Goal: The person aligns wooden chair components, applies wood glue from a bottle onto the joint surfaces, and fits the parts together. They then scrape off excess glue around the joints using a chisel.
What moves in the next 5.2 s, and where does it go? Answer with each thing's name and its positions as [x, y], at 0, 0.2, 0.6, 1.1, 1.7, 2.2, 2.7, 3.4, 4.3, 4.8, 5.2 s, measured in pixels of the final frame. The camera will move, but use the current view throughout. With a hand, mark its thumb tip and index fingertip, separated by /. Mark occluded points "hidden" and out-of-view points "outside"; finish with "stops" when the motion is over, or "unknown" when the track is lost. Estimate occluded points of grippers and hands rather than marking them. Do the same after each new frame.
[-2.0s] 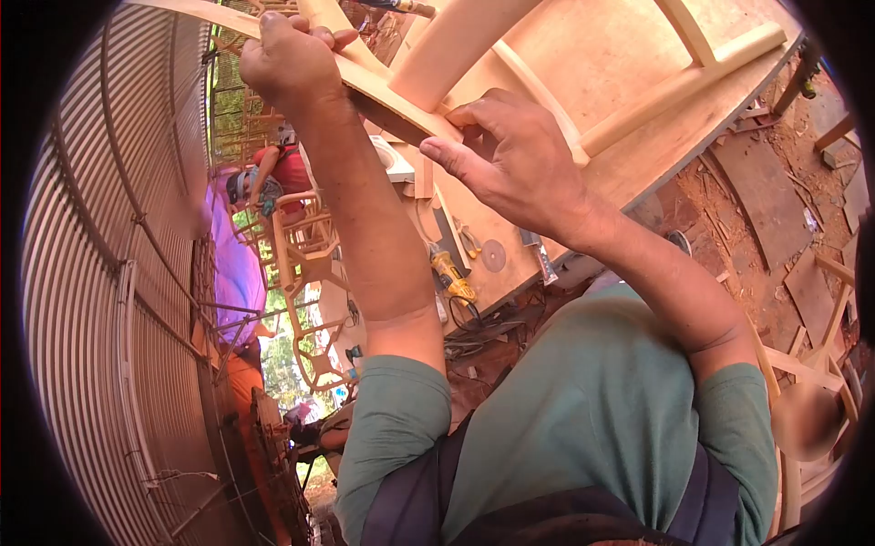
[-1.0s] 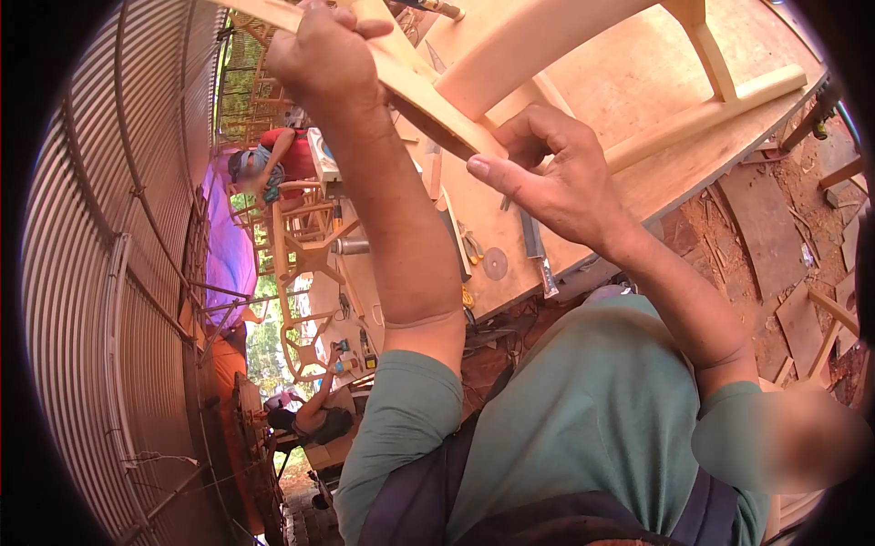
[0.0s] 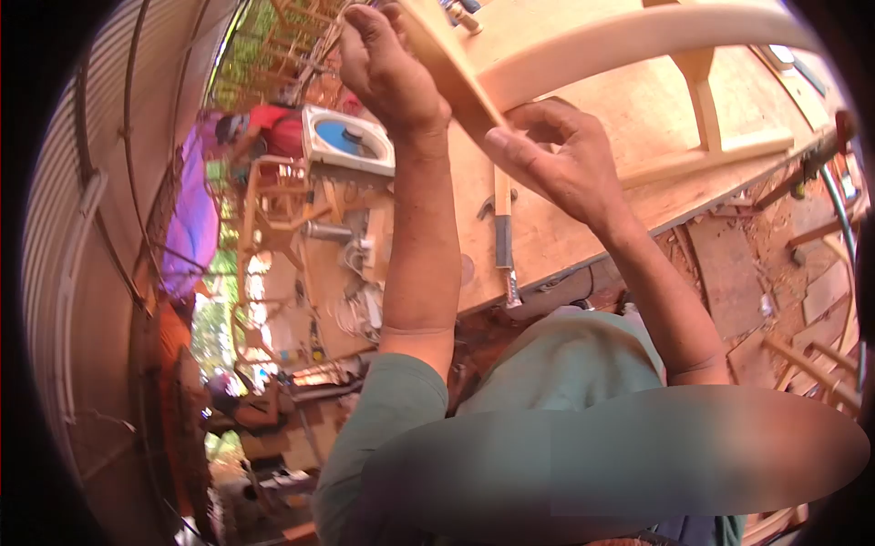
wooden sanding stick with dark sandpaper: [503, 212] [503, 212] [503, 212] [503, 212] [503, 212] [503, 212] [501, 206] [409, 83] [410, 67] [504, 134] [504, 134]
wood glue bottle with blue cap: [462, 16] [462, 16] [462, 16] [462, 16] [462, 16] [462, 16] [462, 16] [462, 16] [462, 16] [462, 16] [490, 43]
left hand: [337, 15]/outside [401, 94]/[421, 88] [511, 291]/[506, 290] [466, 299]/[461, 297] [476, 302]/[473, 298] [499, 280]/[481, 264] [497, 256]/[489, 241] [403, 111]/[397, 106] [384, 91]/[385, 86] [458, 122]/[444, 115] [506, 48]/[496, 44]
right hand: [492, 140]/[507, 125] [533, 122]/[532, 113] [650, 239]/[656, 240] [589, 278]/[598, 263] [583, 328]/[595, 314] [527, 315]/[538, 300] [520, 188]/[525, 184] [498, 155]/[512, 136] [501, 158]/[515, 138] [502, 159]/[513, 137] [506, 163]/[515, 140]

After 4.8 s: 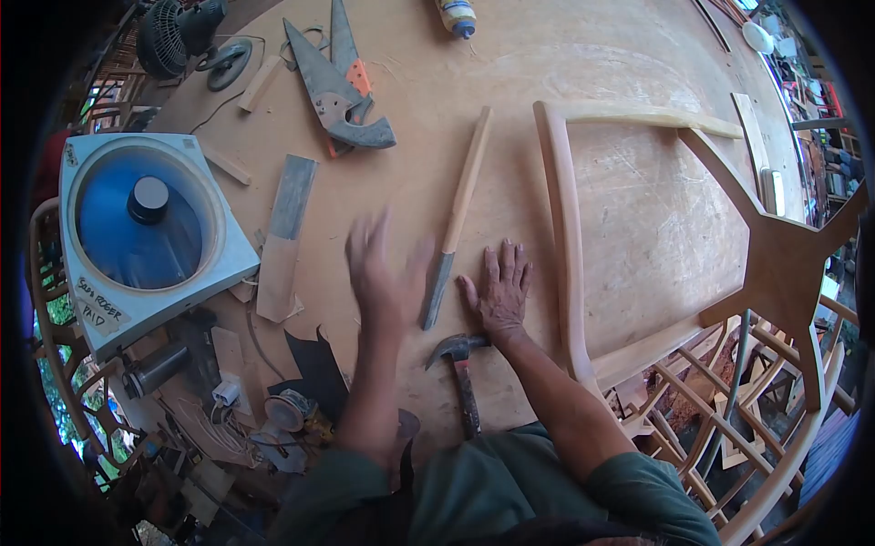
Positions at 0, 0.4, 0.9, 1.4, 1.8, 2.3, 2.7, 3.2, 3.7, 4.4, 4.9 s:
thin wooden strip: hidden hidden hidden hidden hidden hidden hidden outside outside hidden [779, 496]
wood glue bottle with blue cap: [455, 12] [461, 13] [444, 136] [425, 241] [406, 545] outside outside outside outside outside hidden
left hand: [424, 244]/[383, 210] [502, 42]/[474, 20] [455, 189]/[437, 177] [440, 245]/[418, 226] [407, 514]/[389, 482] outside outside outside outside unknown
right hand: [463, 281]/[490, 247] [468, 285]/[490, 248] [470, 284]/[490, 249] [473, 277]/[490, 249] [488, 346]/[505, 323] [599, 465]/[600, 455] unknown

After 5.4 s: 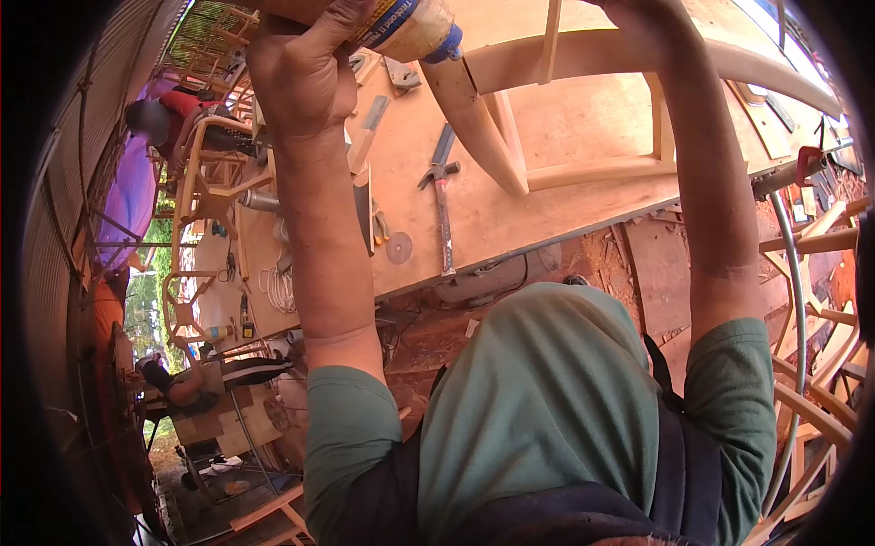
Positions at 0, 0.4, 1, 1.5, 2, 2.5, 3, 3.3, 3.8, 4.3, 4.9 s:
thin wooden strip: [552, 20] [550, 20] outside outside outside outside outside outside outside outside outside
wood glue bottle with blue cap: [362, 14] [365, 11] outside outside outside outside outside outside outside outside outside

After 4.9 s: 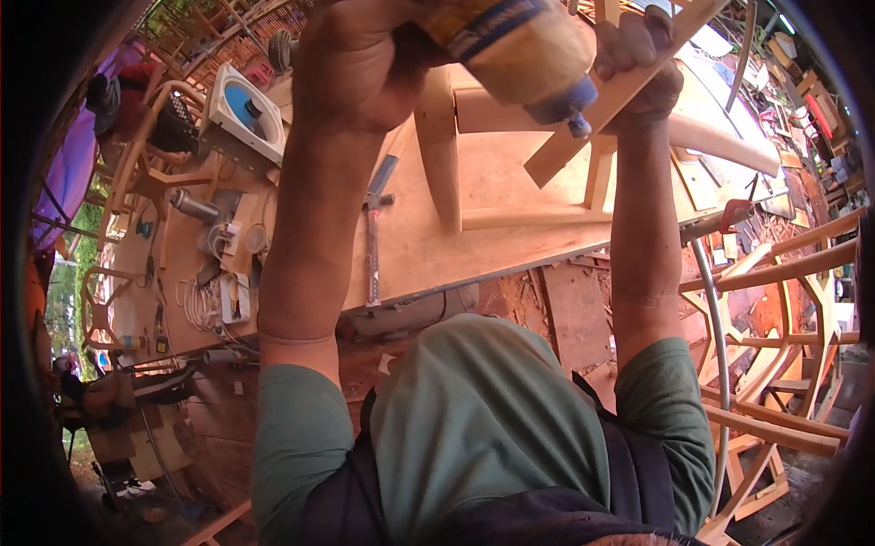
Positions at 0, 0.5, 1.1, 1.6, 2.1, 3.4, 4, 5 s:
thin wooden strip: [643, 68] [645, 79] [646, 74] [649, 75] [660, 62] [608, 86] [586, 103] [589, 101]
wood glue bottle with blue cap: [485, 27] [485, 59] [484, 60] [501, 51] [531, 37] [416, 48] [444, 52] [444, 38]
left hand: outside outside [461, 5]/outside outside outside [464, 10]/outside [486, 57]/outside [488, 29]/outside
right hand: [668, 68]/[660, 39] [672, 61]/[670, 44] [670, 53]/[668, 41] [674, 49]/[676, 48] [667, 36]/[677, 45] [667, 55]/[657, 30] stops

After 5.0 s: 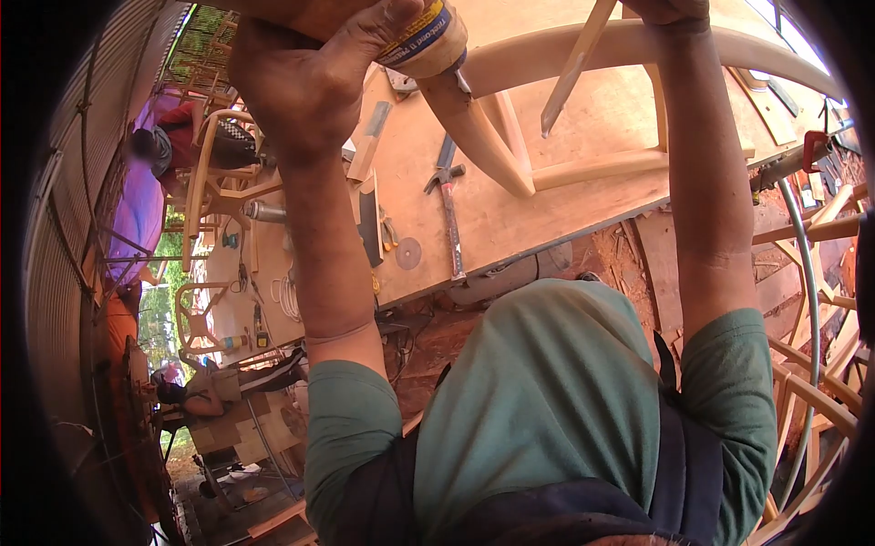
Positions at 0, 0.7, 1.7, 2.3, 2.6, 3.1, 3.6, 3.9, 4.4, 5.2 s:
thin wooden strip: [593, 27] [597, 22] outside outside outside [390, 62] [348, 58] [392, 40] [413, 44] [418, 43]
wood glue bottle with blue cap: [383, 19] [384, 22] [377, 210] [393, 227] [405, 230] stops
left hand: outside outside [370, 206]/[376, 199] [396, 225]/[414, 220] [427, 232]/[435, 229] [222, 60]/[246, 21] outside outside outside outside
right hand: outside outside outside outside outside outside [350, 8]/outside [563, 2]/outside stops

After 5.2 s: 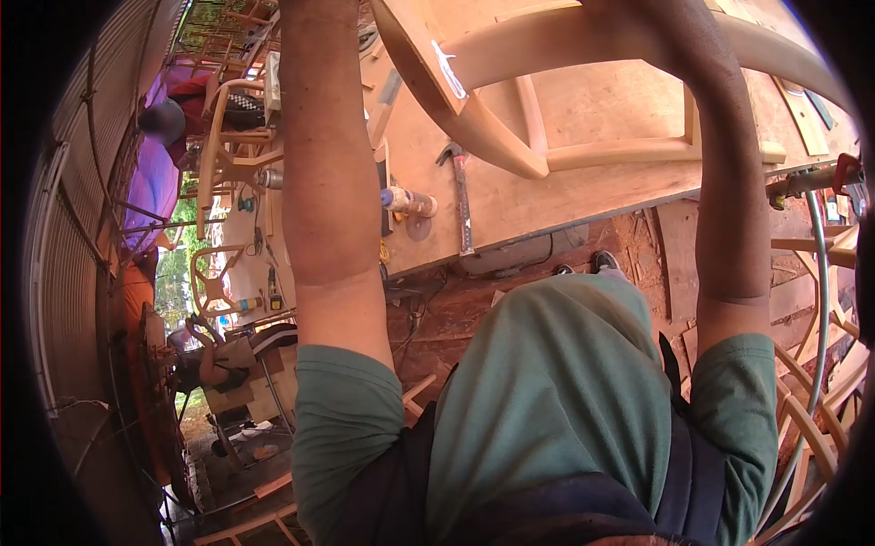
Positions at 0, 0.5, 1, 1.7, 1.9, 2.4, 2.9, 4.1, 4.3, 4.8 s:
thin wooden strip: [403, 27] [403, 33] [401, 33] [398, 34] [399, 29] [413, 32] [413, 29] [441, 31] [452, 27] hidden
right hand: outside [449, 109]/[524, 45] unknown

